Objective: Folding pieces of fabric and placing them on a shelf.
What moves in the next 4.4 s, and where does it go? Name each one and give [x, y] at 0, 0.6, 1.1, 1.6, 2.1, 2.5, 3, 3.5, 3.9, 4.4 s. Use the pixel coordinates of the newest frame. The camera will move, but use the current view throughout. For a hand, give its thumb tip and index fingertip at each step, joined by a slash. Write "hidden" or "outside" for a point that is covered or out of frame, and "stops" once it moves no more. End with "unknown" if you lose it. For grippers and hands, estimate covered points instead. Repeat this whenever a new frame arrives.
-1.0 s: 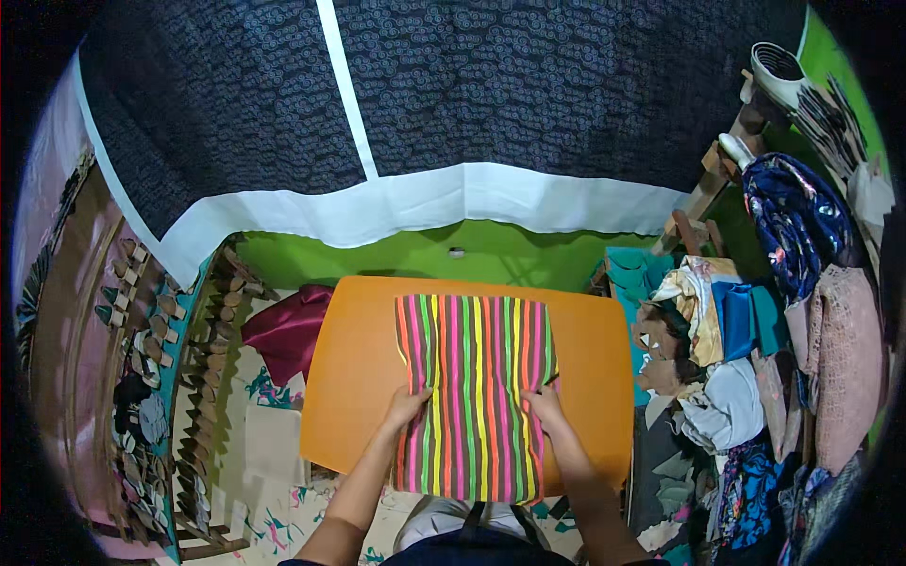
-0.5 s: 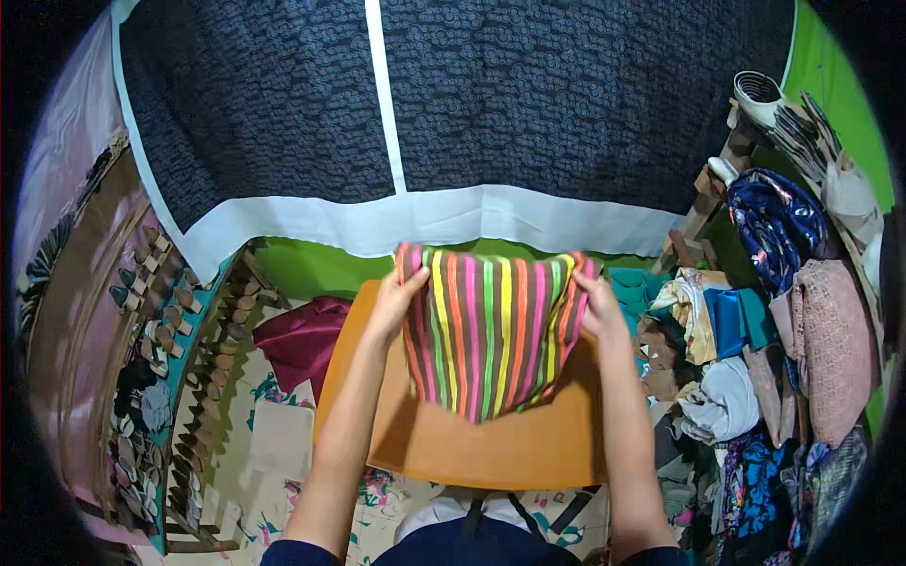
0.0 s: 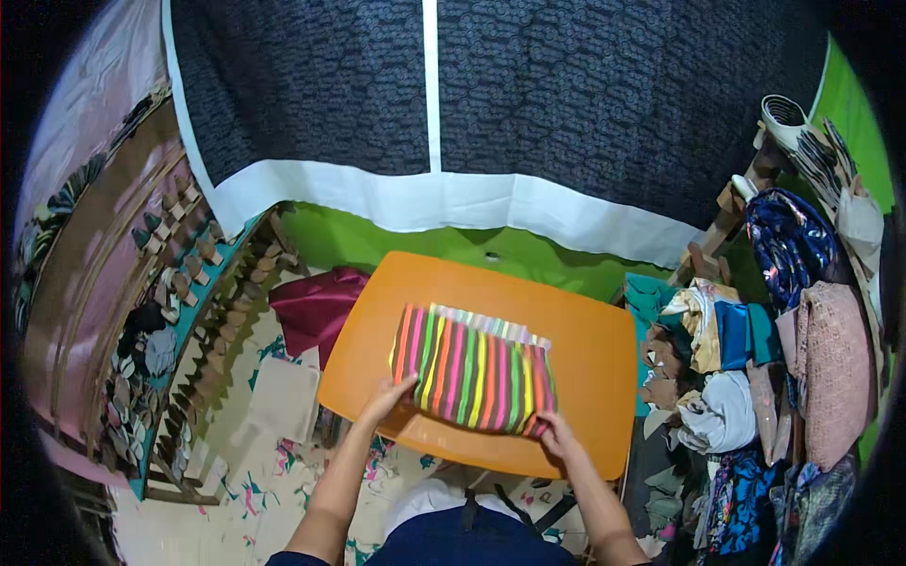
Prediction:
multicolored striped fabric: [473, 371] [473, 397] [478, 399] [482, 380] [483, 386] [483, 388] [462, 387] [466, 391] [467, 335] [468, 384]
left hand: [419, 374]/[418, 381] [391, 370]/[386, 357] [444, 344]/[432, 341] [481, 345]/[479, 327] [451, 371]/[445, 347] [464, 449]/[459, 421] [438, 450]/[454, 431] [427, 396]/[420, 392] [413, 343]/[412, 338] [414, 413]/[411, 413]
right hand: [545, 406]/[541, 402] [559, 393]/[572, 385] [522, 368]/[528, 365] [513, 351]/[522, 342] [526, 385]/[541, 368] [525, 422]/[532, 398] [521, 371]/[526, 366] [503, 360]/[503, 352] [510, 310]/[501, 298] [516, 386]/[510, 377]

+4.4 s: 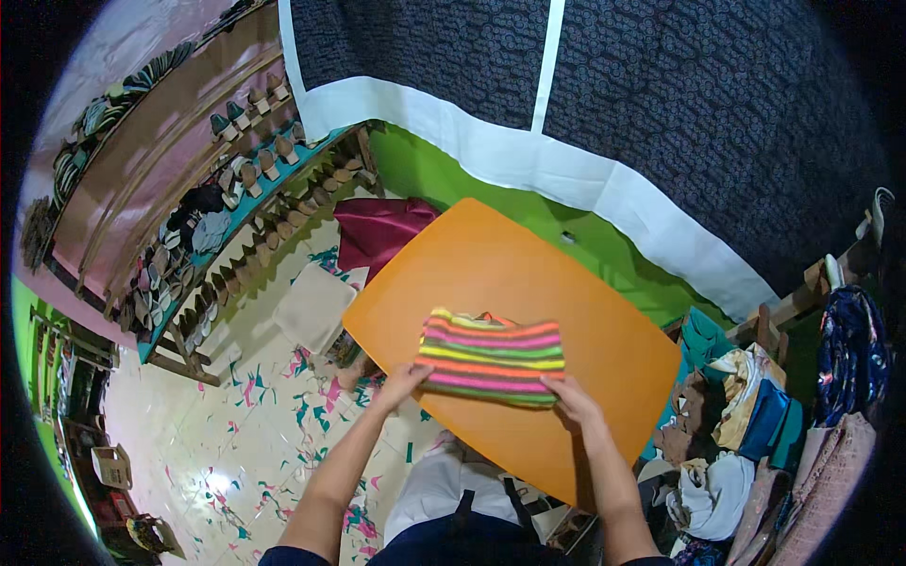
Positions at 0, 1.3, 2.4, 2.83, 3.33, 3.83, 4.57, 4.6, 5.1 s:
multicolored striped fabric: [491, 358] [486, 355] [523, 413] outside hidden hidden hidden hidden hidden
left hand: [426, 368]/[424, 366] [462, 381]/[459, 353] [495, 396]/[511, 378] [542, 562]/[578, 543] unknown
right hand: [536, 379]/[535, 367] [527, 345]/[532, 321] [520, 431]/[526, 423] outside unknown

